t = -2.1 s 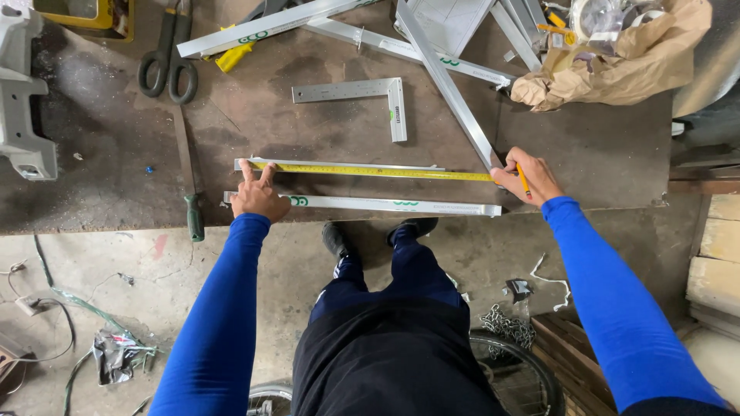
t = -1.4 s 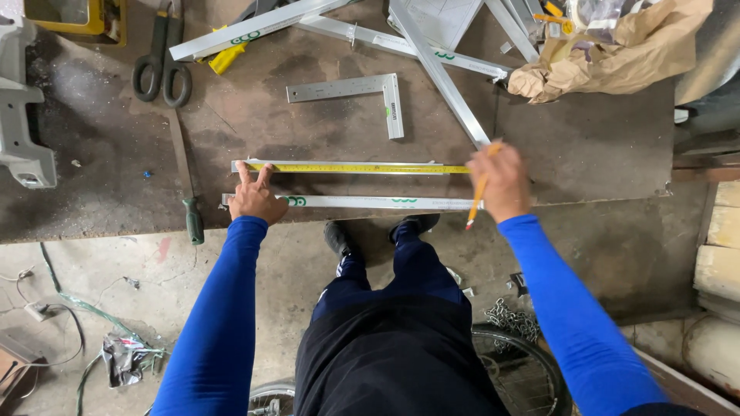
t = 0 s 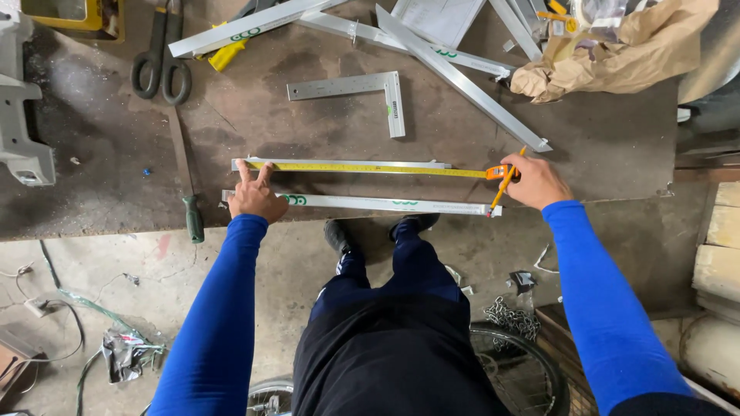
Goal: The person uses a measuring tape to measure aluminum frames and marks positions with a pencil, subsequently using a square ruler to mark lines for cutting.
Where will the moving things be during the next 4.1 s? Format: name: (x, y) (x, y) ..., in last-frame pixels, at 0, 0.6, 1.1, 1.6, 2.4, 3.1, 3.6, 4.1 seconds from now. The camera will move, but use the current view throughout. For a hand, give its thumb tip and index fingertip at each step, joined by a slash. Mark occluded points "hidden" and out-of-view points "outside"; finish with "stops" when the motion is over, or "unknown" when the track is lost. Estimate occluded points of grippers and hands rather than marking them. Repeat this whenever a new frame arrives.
yellow pencil: (506, 180) (505, 184) (502, 186) (386, 208) (448, 180) (447, 166) (451, 169) (448, 143)
right hand: (505, 183)/(505, 162) (505, 181)/(503, 165) (499, 179)/(503, 162) (383, 191)/(384, 180) (435, 148)/(422, 144) (430, 145)/(417, 144) (423, 146)/(413, 147) (414, 151)/(413, 158)

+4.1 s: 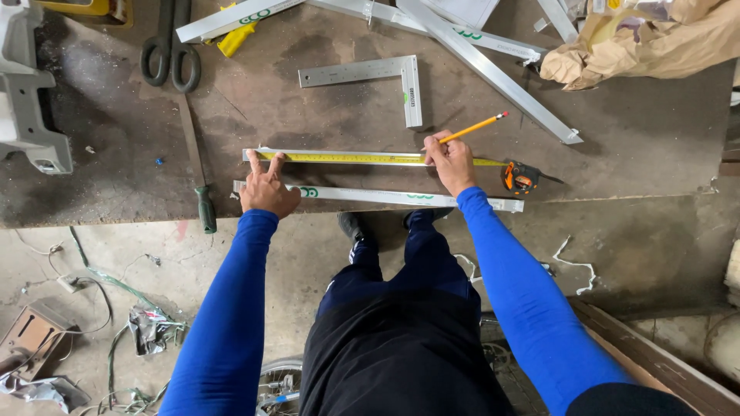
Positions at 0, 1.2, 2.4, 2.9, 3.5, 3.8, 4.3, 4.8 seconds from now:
yellow pencil: (466, 131) (456, 127) (451, 126) (458, 126) (451, 125) (463, 141) (447, 174) (452, 166)
right hand: (429, 139)/(428, 146) (423, 143)/(424, 148) (420, 142)/(422, 147) (422, 139)/(422, 145) (418, 142)/(420, 147) (428, 136)/(426, 136) (447, 160)/(453, 152) (454, 160)/(464, 150)

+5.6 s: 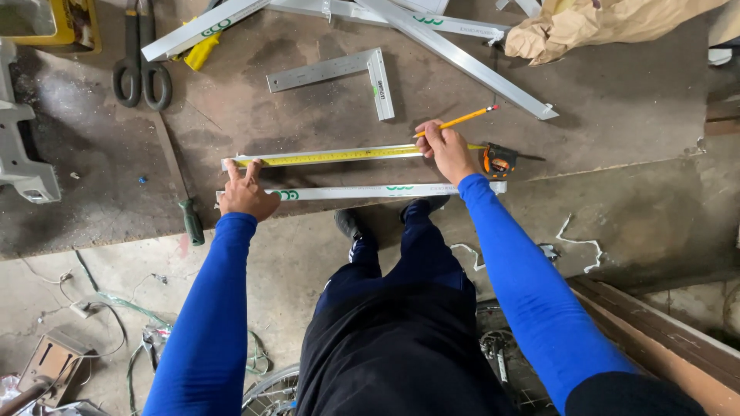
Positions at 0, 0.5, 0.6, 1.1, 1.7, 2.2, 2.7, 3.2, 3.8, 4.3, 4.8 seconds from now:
yellow pencil: (456, 121) (457, 125) (457, 127) (461, 126) (456, 116) (456, 118) (456, 117) (456, 118) (485, 181) (505, 178) (503, 168)
left hand: (277, 196)/(256, 159) (368, 189)/(341, 151) (393, 189)/(370, 149) (413, 191)/(405, 147) (404, 189)/(406, 148) (400, 188)/(405, 148) (400, 187)/(405, 147) (400, 189)/(405, 148) (397, 188)/(400, 149) (415, 194)/(408, 146) (268, 185)/(254, 176)
right hand: (429, 125)/(418, 135) (431, 126)/(420, 134) (432, 126)/(421, 134) (425, 139)/(423, 138) (423, 138)/(422, 143) (423, 135)/(422, 141) (422, 139)/(421, 145) (425, 135)/(422, 139) (481, 170)/(498, 142) (495, 174)/(501, 142) (489, 162)/(485, 136)

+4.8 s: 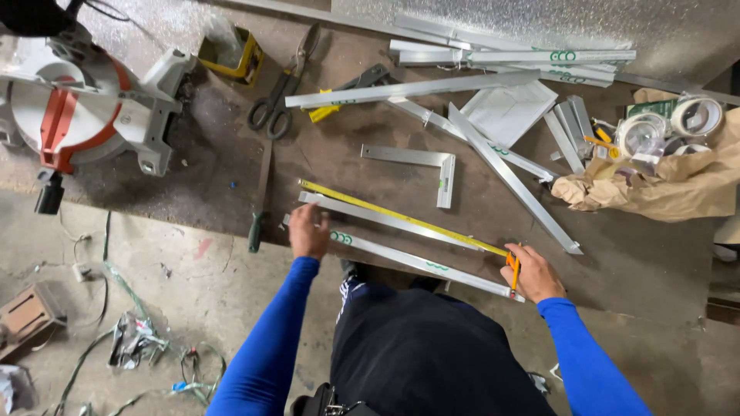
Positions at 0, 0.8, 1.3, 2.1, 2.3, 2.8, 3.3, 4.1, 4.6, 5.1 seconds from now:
orange and black tape measure: (516, 261) (524, 261) (525, 250) (474, 238) (517, 255) (562, 280) (597, 280) (561, 252) (546, 232) (468, 242)
yellow pencil: (516, 275) (539, 262) (532, 253) (475, 250) (525, 262) (572, 290) (599, 294) (581, 267) (562, 246) (495, 255)
short plain aluminum bar: (391, 221) (388, 208) (392, 210) (375, 215) (397, 216) (402, 217) (404, 220) (398, 218) stops
left hand: (325, 215)/(318, 203) (307, 183)/(306, 179) (312, 184)/(307, 184) (296, 186)/(295, 181) (311, 188)/(314, 182) (308, 200)/(317, 195) (340, 219)/(341, 212) (293, 195)/(286, 190) (283, 202)/(279, 195) (438, 233)/(441, 225)
right hand: (505, 266)/(508, 245) (513, 258)/(519, 260) (514, 247)/(525, 246) (461, 240)/(470, 229) (508, 261)/(509, 248) (549, 288)/(551, 272) (586, 281)/(591, 272) (551, 264)/(552, 244) (542, 235)/(542, 223) (470, 250)/(472, 233)

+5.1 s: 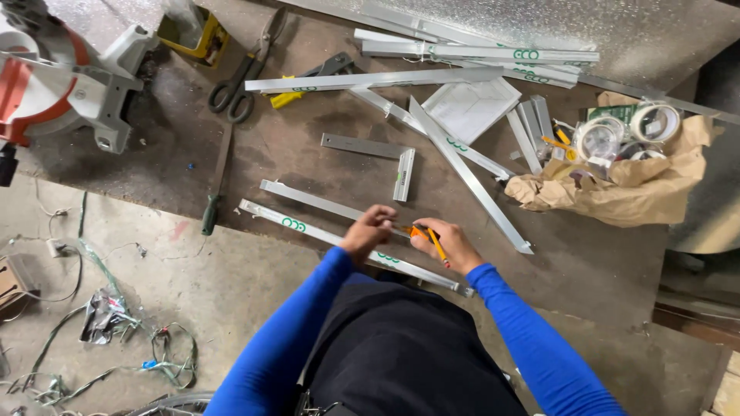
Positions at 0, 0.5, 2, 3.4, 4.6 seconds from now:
orange and black tape measure: (421, 233) (506, 241) stops
yellow pencil: (438, 246) (451, 228) (304, 222) (326, 186) (321, 180)
short plain aluminum bar: (341, 210) (341, 210) (355, 158) (380, 174) (376, 170)
metal square ruler: (384, 151) (384, 151) (289, 152) (316, 166) (316, 167)
left hand: (390, 224)/(393, 215) (289, 211)/(282, 198) (287, 175)/(280, 164) (290, 188)/(299, 169) (291, 188)/(302, 171)
right hand: (415, 240)/(419, 224) (439, 215)/(453, 204) (289, 199)/(290, 196) (341, 175)/(337, 168) (334, 171)/(332, 158)

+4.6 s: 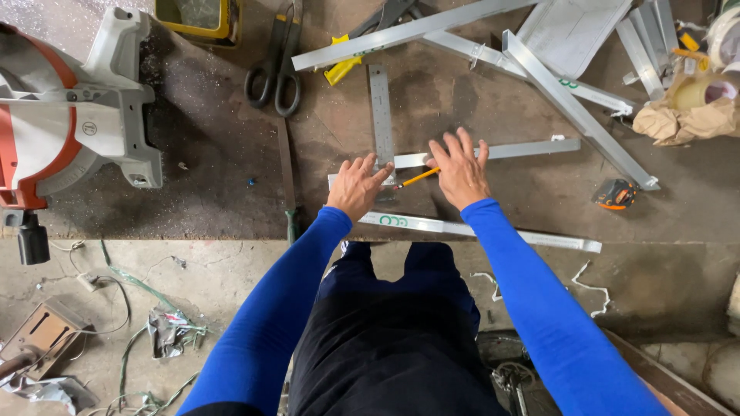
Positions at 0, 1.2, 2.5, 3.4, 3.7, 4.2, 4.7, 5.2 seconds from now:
yellow pencil: (423, 176) (440, 138) (442, 139) (436, 129) (437, 127) (439, 130) (431, 131) (431, 131)
right hand: (438, 162)/(433, 146) (407, 146)/(404, 145) (410, 145)/(405, 145) (405, 150)/(403, 153) (404, 146)/(402, 151) (405, 144)/(403, 148) (400, 149)/(399, 154) (400, 149)/(400, 153)

